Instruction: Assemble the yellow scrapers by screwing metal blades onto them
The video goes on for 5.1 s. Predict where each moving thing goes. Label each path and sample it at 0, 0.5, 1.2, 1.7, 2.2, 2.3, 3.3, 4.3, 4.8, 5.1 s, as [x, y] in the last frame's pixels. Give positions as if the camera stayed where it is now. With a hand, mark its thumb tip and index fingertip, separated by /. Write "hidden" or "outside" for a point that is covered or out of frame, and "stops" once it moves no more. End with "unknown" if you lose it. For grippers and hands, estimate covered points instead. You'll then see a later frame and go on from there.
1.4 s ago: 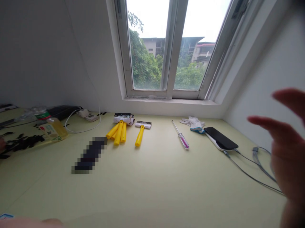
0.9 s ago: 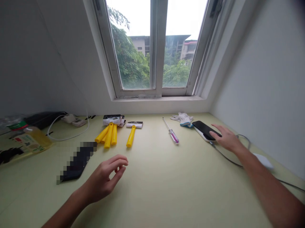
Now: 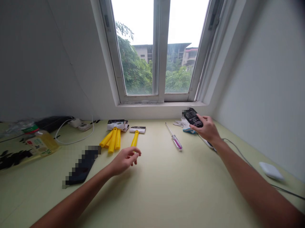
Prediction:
black smartphone: [193, 118] [176, 118] [188, 123] [188, 123] [187, 124] [187, 124] [187, 124] [205, 114] stops
left hand: [139, 154]/[141, 156] [165, 128]/[167, 126] [184, 121]/[186, 120] [182, 121]/[185, 120] [181, 122]/[183, 120] [180, 122]/[183, 120] [181, 121]/[181, 118] [127, 156]/[131, 160] [129, 159]/[132, 162] [129, 159]/[132, 162]
right hand: [191, 125]/[197, 114] [176, 127]/[183, 111] [192, 120]/[192, 117] [196, 124]/[191, 117] [196, 129]/[190, 118] [195, 130]/[190, 118] [192, 127]/[188, 118] [208, 120]/[205, 114] stops

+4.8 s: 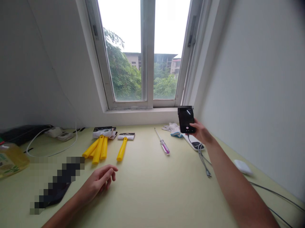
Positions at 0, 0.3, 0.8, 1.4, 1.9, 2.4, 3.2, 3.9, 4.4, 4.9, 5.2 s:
black smartphone: [186, 120] [187, 120] [187, 120] [186, 121] [185, 122] [192, 122] [205, 139] [194, 146] [201, 143] stops
bunch of yellow scrapers: [100, 144] [100, 144] [100, 144] [100, 144] [100, 144] [100, 144] [100, 144] [100, 144] [102, 144] [113, 147] [125, 150]
yellow scraper: [122, 148] [122, 148] [122, 148] [122, 148] [122, 148] [122, 148] [122, 148] [122, 148] [123, 146] [131, 146] [143, 147]
black and white cardboard scraper sleeve: [126, 136] [126, 136] [126, 136] [126, 136] [126, 136] [126, 136] [126, 136] [126, 136] [126, 137] [135, 138] [144, 138]
left hand: [115, 169]/[118, 172] [115, 169]/[119, 173] [115, 170]/[119, 173] [115, 171]/[119, 173] [115, 171]/[119, 174] [114, 171]/[118, 174] [73, 153]/[81, 152] [77, 154]/[77, 152] [109, 142]/[100, 140] [120, 143]/[110, 140] [132, 146]/[121, 145]
right hand: [190, 124]/[187, 118] [190, 126]/[187, 118] [189, 125]/[187, 119] [188, 126]/[185, 119] [188, 126]/[185, 119] [202, 119]/[192, 118] [202, 131]/[204, 136] [186, 131]/[184, 129] [117, 153]/[120, 146] [124, 153]/[127, 150] [139, 154]/[140, 150]

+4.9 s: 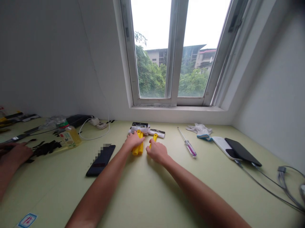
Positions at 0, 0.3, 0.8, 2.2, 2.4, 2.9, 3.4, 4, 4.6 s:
bunch of yellow scrapers: [138, 139] [149, 144] [153, 145] [154, 144] [154, 144] [154, 144] [155, 145] [153, 143] [140, 144]
yellow scraper: [154, 141] [166, 144] [169, 144] [173, 146] [173, 146] [173, 147] [174, 149] [173, 149] [157, 149]
black and white cardboard scraper sleeve: [157, 134] [167, 135] [171, 134] [172, 133] [172, 133] [172, 134] [175, 135] [173, 134] [157, 134]
left hand: [144, 137]/[135, 133] [156, 141]/[145, 138] [153, 136]/[150, 141] [164, 144]/[163, 140] [168, 140]/[171, 136] [166, 135]/[166, 134] [160, 134]/[160, 133] [164, 148]/[163, 145] [147, 148]/[148, 144]
right hand: [149, 146]/[151, 144] [163, 150]/[163, 146] [163, 145]/[166, 144] [173, 144]/[174, 139] [172, 143]/[173, 138] [172, 145]/[172, 138] [170, 146]/[173, 138] [166, 145]/[166, 142] [149, 147]/[152, 143]

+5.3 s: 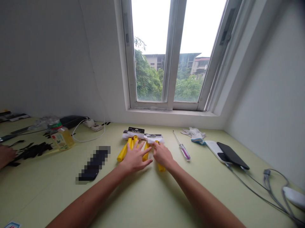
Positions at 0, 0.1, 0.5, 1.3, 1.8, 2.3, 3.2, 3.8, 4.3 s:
bunch of yellow scrapers: [133, 145] [132, 145] [129, 140] stops
yellow scraper: [159, 155] [161, 156] [166, 159] [165, 164] [158, 172] [157, 173] [159, 186] [158, 181] [157, 180]
black and white cardboard scraper sleeve: [155, 139] [156, 140] [161, 141] [160, 144] [155, 147] [160, 148] [166, 164] [164, 163] [161, 165]
left hand: [151, 160]/[150, 148] [151, 160]/[151, 150] [142, 150]/[144, 144] [155, 152]/[153, 147] [158, 155]/[161, 157] [157, 159]/[161, 161] [162, 164]/[165, 173] [158, 161]/[163, 167] [159, 158]/[162, 165]
right hand: [155, 148]/[152, 145] [157, 149]/[155, 146] [162, 152]/[159, 148] [160, 155]/[159, 153] [158, 162]/[159, 161] [170, 143]/[168, 146] [170, 154]/[170, 159] [168, 151]/[168, 157] [166, 153]/[165, 155]

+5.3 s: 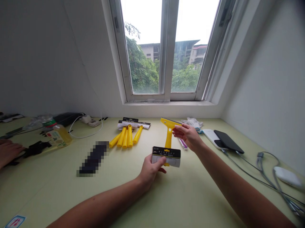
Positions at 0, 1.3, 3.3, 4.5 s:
yellow scraper: [169, 138] [170, 137] [154, 166] [151, 173]
black and white cardboard scraper sleeve: [166, 156] [170, 165] [162, 136] [162, 136]
purple-handled screwdriver: [182, 141] [182, 141] [203, 121] [189, 129]
left hand: [165, 157]/[165, 156] [169, 174]/[167, 152] [156, 149]/[154, 142] [159, 153]/[158, 155]
right hand: [174, 127]/[176, 128] [179, 120]/[181, 122] [216, 107]/[214, 107] [202, 118]/[199, 116]

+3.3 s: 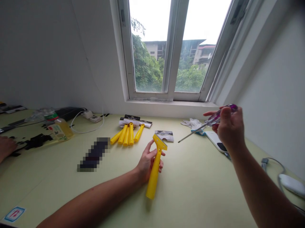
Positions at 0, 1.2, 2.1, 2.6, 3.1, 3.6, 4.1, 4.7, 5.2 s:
yellow scraper: [155, 166] [152, 173] [152, 173] [151, 174] [151, 175] [151, 172] [151, 173] stops
purple-handled screwdriver: [210, 122] [196, 130] [187, 133] [192, 136] [189, 135] [192, 136] [192, 136] [190, 135] [189, 133]
left hand: [158, 149]/[157, 141] [161, 153]/[160, 155] stops
right hand: [227, 108]/[223, 108] [212, 119]/[208, 117] [189, 130]/[194, 111] [198, 130]/[201, 131] [200, 131]/[199, 131] [202, 128]/[199, 124] [201, 132]/[199, 124] [200, 126]/[200, 122] [197, 127]/[195, 121]

